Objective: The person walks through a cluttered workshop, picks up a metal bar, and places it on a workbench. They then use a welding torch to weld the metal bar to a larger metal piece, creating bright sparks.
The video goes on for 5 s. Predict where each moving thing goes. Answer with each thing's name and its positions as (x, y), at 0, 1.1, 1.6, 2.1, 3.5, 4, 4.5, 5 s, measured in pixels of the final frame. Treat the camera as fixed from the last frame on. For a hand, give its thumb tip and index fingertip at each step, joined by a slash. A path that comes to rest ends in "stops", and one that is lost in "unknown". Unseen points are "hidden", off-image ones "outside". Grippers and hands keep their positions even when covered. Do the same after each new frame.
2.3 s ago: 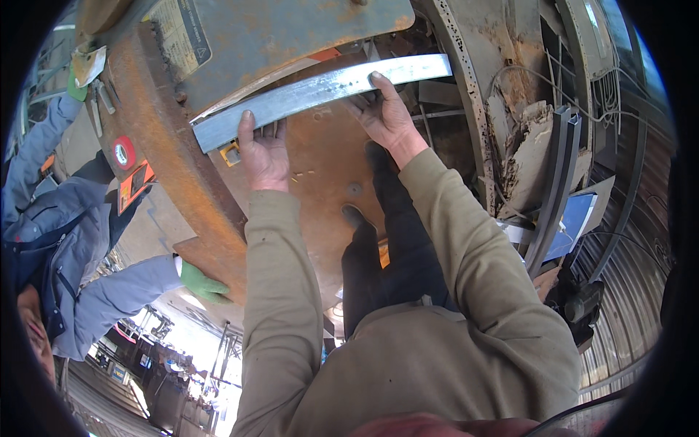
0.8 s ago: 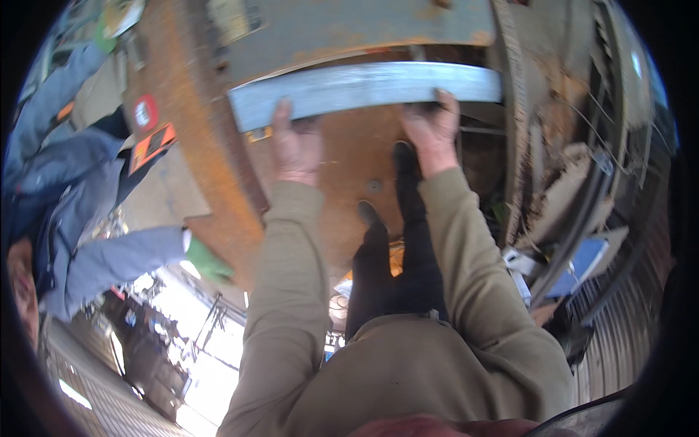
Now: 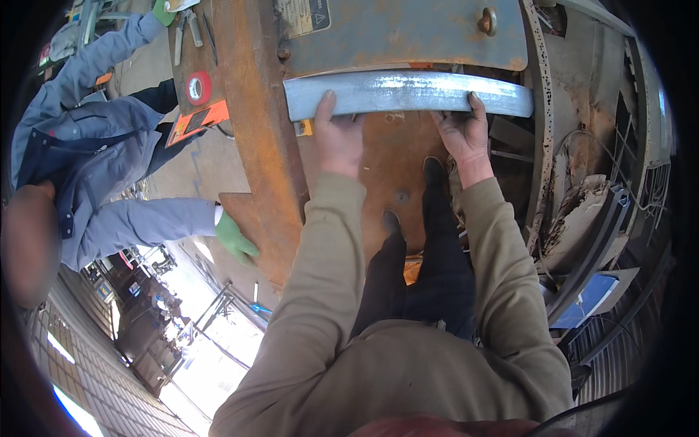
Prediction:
silver rectangular metal bar: (406, 92) (410, 83) (405, 90) (409, 89) (421, 169) (429, 150) (451, 75) (524, 36)
left hand: (329, 94)/(332, 80) (323, 95)/(323, 78) (324, 93)/(324, 78) (322, 92)/(324, 80) (278, 115)/(276, 93) (217, 166)/(228, 136) (280, 171)/(270, 154) (292, 174)/(277, 158)
right hand: (472, 93)/(461, 84) (462, 84)/(455, 78) (466, 93)/(457, 86) (464, 92)/(455, 85) (457, 181)/(450, 170) (511, 183)/(494, 155) (514, 99)/(501, 82) (593, 94)/(575, 71)

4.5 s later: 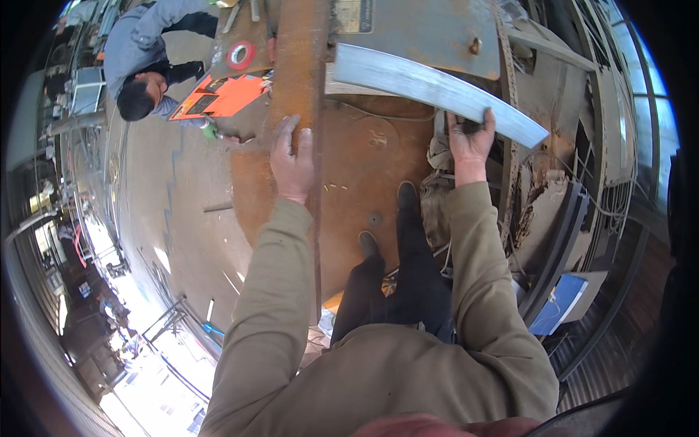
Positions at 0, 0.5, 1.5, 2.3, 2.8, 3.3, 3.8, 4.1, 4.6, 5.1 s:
silver rectangular metal bar: (442, 91) (499, 64) (498, 36) (528, 44) (539, 130) (562, 173) (539, 158) (477, 140) (438, 116) (436, 117)
red-handled welding torch: hidden hidden (148, 48) (327, 170) (417, 250) (357, 288) (304, 248) (369, 186) (414, 123) (423, 118)
left hand: (305, 131)/(296, 118) (314, 136)/(302, 122) (180, 100)/(148, 109) (227, 123)/(213, 126) (337, 256)/(338, 248) (311, 326)/(304, 313) (328, 312)/(323, 311) (404, 258)/(394, 261) (412, 154)/(421, 164) (414, 113)/(417, 120)
right hand: (489, 109)/(479, 99) (548, 100)/(535, 88) (529, 44)/(517, 45) (559, 63)/(547, 62) (583, 161)/(566, 148) (600, 217)/(587, 197) (580, 199)/(567, 181) (516, 158)/(507, 150) (464, 123)/(454, 119) (468, 123)/(458, 121)

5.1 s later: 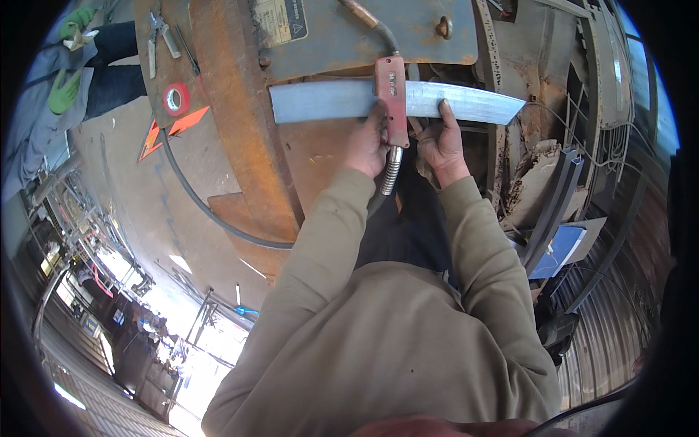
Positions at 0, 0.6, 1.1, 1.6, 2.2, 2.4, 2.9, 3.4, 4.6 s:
silver rectangular metal bar: (406, 99) (400, 85) (394, 84) (399, 85) (400, 83) (400, 81) (399, 78) (403, 80) (359, 119)
red-handled welding torch: (392, 102) (396, 104) (434, 129) (455, 154) (410, 180) (411, 181) (410, 179) (410, 173) (425, 196)
left hand: (380, 105)/(385, 107) (378, 94)/(381, 94) (379, 88)/(380, 83) (375, 89)/(374, 83) (364, 91)/(370, 89) (365, 91)/(369, 84) (361, 88)/(368, 85) (365, 87)/(371, 86) (364, 132)/(350, 116)
right hand: (444, 102)/(432, 95) (390, 128)/(390, 115) (421, 154)/(417, 130) (483, 152)/(436, 143) (423, 174)/(396, 180) (428, 174)/(399, 179) (424, 173)/(396, 178) (424, 165)/(396, 171) (442, 193)/(416, 197)

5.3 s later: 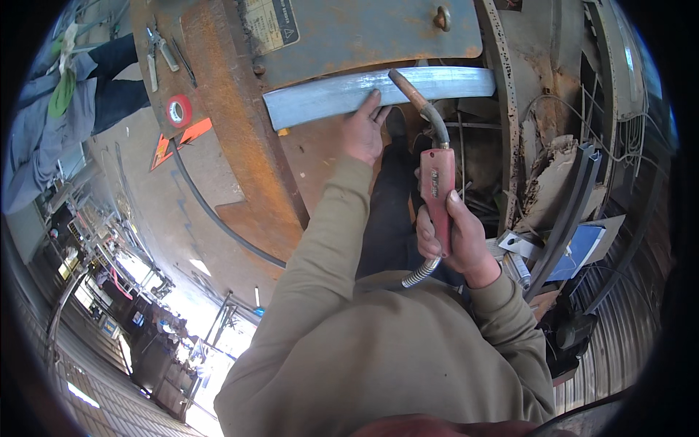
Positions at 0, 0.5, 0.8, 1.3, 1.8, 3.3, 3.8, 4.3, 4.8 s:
red-handled welding torch: (438, 200) (444, 196) (442, 193) (440, 190) (428, 186) (346, 166) (342, 166) (347, 170) (338, 168)
right hand: (454, 188)/(423, 205) (459, 184)/(427, 204) (457, 182)/(426, 192) (454, 183)/(426, 196) (442, 179)/(414, 188) (341, 160)/(329, 161) (338, 162)/(327, 154) (343, 165)/(330, 162) (334, 164)/(325, 169)

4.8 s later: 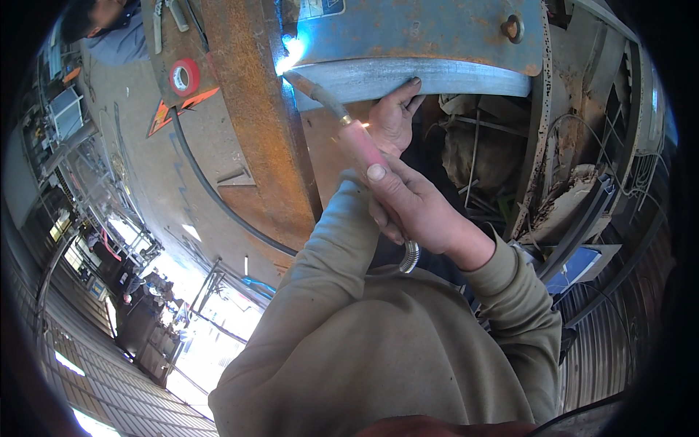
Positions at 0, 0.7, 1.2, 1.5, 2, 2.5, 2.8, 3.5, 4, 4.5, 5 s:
right hand: (372, 167)/(353, 165) (369, 170)/(350, 171) (368, 170)/(350, 171) (365, 172)/(349, 177) (367, 173)/(351, 178) (366, 174)/(350, 175) (368, 176)/(351, 178) (367, 177)/(350, 179) (365, 170)/(352, 188) (376, 173)/(356, 174) (369, 174)/(350, 175)

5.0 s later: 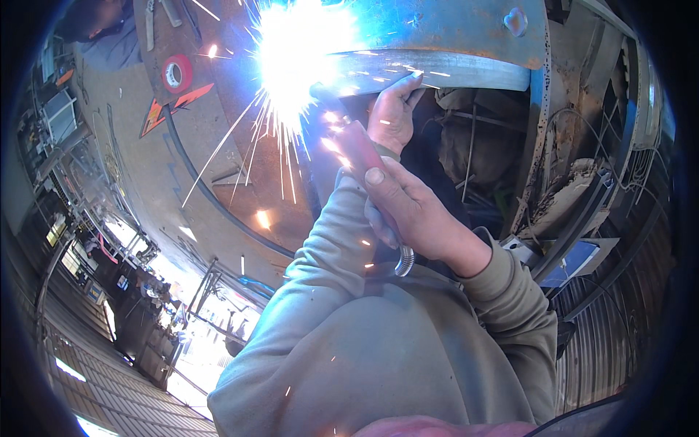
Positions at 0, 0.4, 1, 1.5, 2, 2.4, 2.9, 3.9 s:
red-handled welding torch: (369, 170) (447, 201) (482, 215) (454, 220) (376, 175) (363, 175) stops
left hand: (413, 75)/(410, 66) (410, 79)/(406, 70) (399, 73)/(394, 64) (402, 74)/(402, 67) (410, 76)/(405, 65) (410, 76)/(407, 67) stops
right hand: (371, 170)/(350, 172) (463, 192)/(422, 182) (498, 209)/(469, 195) (469, 212)/(432, 205) (377, 177)/(354, 177) (364, 174)/(350, 190) (360, 174)/(343, 183) (367, 175)/(345, 175)

